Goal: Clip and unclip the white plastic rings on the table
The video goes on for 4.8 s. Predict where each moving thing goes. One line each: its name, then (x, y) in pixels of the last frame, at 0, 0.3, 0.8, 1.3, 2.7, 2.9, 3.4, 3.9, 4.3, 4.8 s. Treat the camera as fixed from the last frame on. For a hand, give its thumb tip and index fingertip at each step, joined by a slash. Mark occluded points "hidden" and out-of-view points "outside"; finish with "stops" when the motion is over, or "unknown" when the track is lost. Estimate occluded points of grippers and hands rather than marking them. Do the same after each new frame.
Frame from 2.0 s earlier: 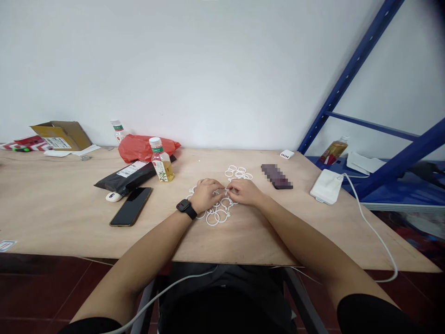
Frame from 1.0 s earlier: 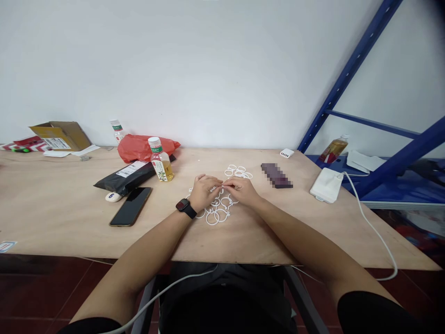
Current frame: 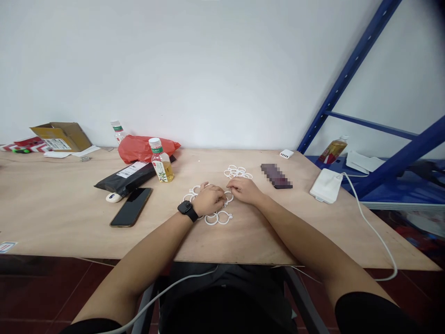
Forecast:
white plastic ring: (228, 197) (224, 197) (226, 188) (223, 186) (231, 178) (234, 180) hidden hidden hidden hidden
left hand: (223, 201)/(226, 202) (224, 199)/(222, 200) (225, 192)/(225, 189) (223, 187)/(222, 186) (222, 189)/(223, 187) (219, 192)/(223, 190) (217, 186)/(220, 186) (221, 187)/(221, 186) (223, 188)/(222, 189) (222, 187)/(222, 189)
right hand: (233, 187)/(226, 188) (230, 194)/(221, 192) (230, 185)/(225, 186) (228, 185)/(223, 183) (233, 178)/(228, 177) (235, 180)/(230, 179) (226, 193)/(224, 194) (225, 187)/(225, 189) stops

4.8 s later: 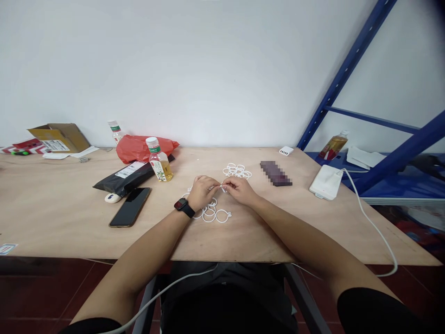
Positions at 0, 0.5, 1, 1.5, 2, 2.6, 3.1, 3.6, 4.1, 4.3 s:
white plastic ring: (222, 188) (234, 179) hidden hidden hidden hidden hidden hidden hidden hidden
white plastic ring: hidden hidden (211, 191) (219, 185) (220, 187) (222, 180) (232, 176) hidden hidden hidden
left hand: (221, 186)/(221, 188) (207, 183)/(210, 183) (210, 188)/(210, 192) (219, 186)/(218, 186) (220, 186)/(219, 186) (217, 183)/(219, 182) (212, 197)/(210, 196) (217, 187)/(216, 186) (217, 179)/(215, 180) (217, 179)/(215, 180)
right hand: (222, 186)/(222, 187) (236, 175)/(231, 171) (224, 188)/(220, 186) (222, 185)/(220, 185) (223, 185)/(219, 185) (225, 181)/(220, 181) (233, 179)/(229, 175) (222, 188)/(218, 186) (219, 192)/(218, 185) (221, 189)/(220, 191)

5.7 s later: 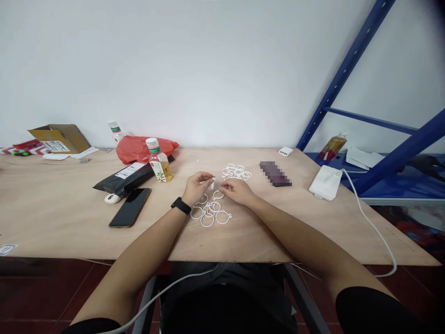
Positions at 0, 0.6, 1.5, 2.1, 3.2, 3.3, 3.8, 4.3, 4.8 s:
white plastic ring: (212, 185) (219, 187) (220, 187) (228, 178) hidden hidden hidden hidden hidden
white plastic ring: (218, 195) (218, 195) (218, 195) (214, 190) (221, 189) (221, 189) (221, 187) (226, 181) (226, 182)
left hand: (215, 179)/(212, 177) (220, 184)/(219, 183) (220, 185)/(220, 186) (212, 194)/(212, 195) (222, 188)/(220, 188) (221, 187)/(219, 188) (220, 185)/(219, 187) (215, 200)/(218, 196) (214, 192)/(214, 193)
right hand: (221, 189)/(220, 188) (222, 184)/(218, 184) (222, 185)/(218, 183) (228, 184)/(224, 181) (223, 187)/(218, 186) (223, 187)/(218, 186) (223, 185)/(219, 185) (232, 177)/(227, 172) (226, 182)/(222, 181)

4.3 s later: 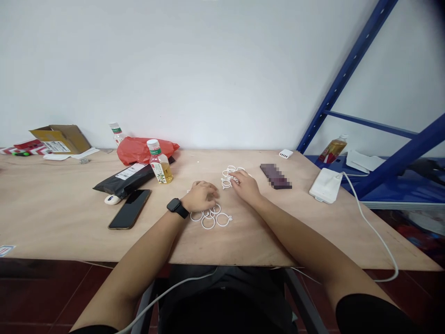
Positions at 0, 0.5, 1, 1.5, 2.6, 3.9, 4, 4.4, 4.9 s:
white plastic ring: hidden (216, 199) (218, 190) (223, 183) (222, 190) stops
left hand: (216, 202)/(218, 199) (214, 194)/(215, 195) (217, 186)/(216, 185) (217, 184)/(219, 182) (222, 188)/(219, 189) stops
right hand: (232, 180)/(228, 175) (226, 184)/(223, 183) (219, 196)/(217, 189) (222, 188)/(220, 180) (223, 188)/(220, 188) (221, 188)/(219, 187) (222, 188)/(219, 188) stops

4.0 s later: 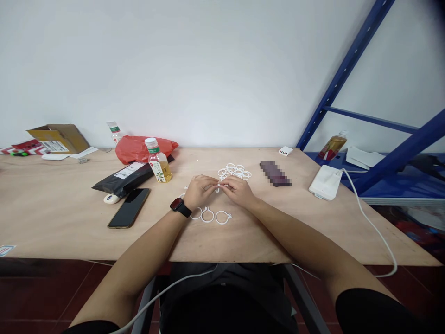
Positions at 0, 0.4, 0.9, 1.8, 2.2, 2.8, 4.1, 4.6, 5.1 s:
white plastic ring: (218, 188) (218, 188) (218, 189) (225, 181) (226, 182) hidden hidden hidden hidden
white plastic ring: hidden hidden hidden (199, 186) (208, 178) (219, 187) (223, 181) (227, 180) hidden
left hand: (220, 186)/(220, 185) (219, 186)/(220, 186) (219, 184)/(220, 186) (202, 186)/(196, 187) (210, 181)/(210, 182) (222, 191)/(220, 192) (214, 181)/(215, 178) (194, 184)/(189, 187) (199, 185)/(197, 185)
right hand: (221, 186)/(218, 185) (221, 186)/(220, 187) (221, 185)/(221, 187) (231, 178)/(228, 176) (223, 184)/(220, 182) (221, 186)/(219, 185) (227, 181)/(226, 182) (230, 180)/(227, 180) (227, 182)/(225, 184)

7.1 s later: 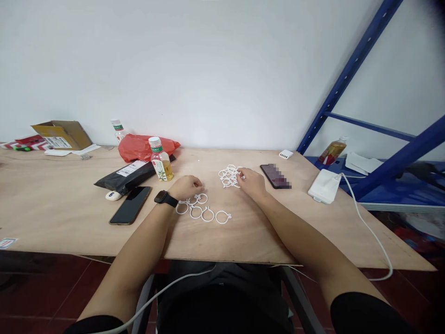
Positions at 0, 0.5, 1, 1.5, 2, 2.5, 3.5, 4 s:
white plastic ring: (199, 192) (208, 190) (214, 188) (216, 184) (217, 184) (219, 184) stops
white plastic ring: (202, 199) (203, 196) (214, 195) (214, 190) (213, 189) hidden hidden hidden
left hand: (203, 188)/(200, 189) (206, 185)/(206, 186) (212, 184)/(212, 185) (210, 191)/(216, 183) (213, 189)/(216, 184) (206, 185)/(212, 184) (216, 187)/(217, 186) (218, 188)/(218, 189)
right hand: (239, 174)/(236, 171) (226, 184)/(223, 181) (219, 192)/(213, 192) (221, 189)/(216, 189) (221, 188)/(218, 186) (220, 189)/(224, 188) (220, 190)/(218, 187) (221, 189)/(220, 189)

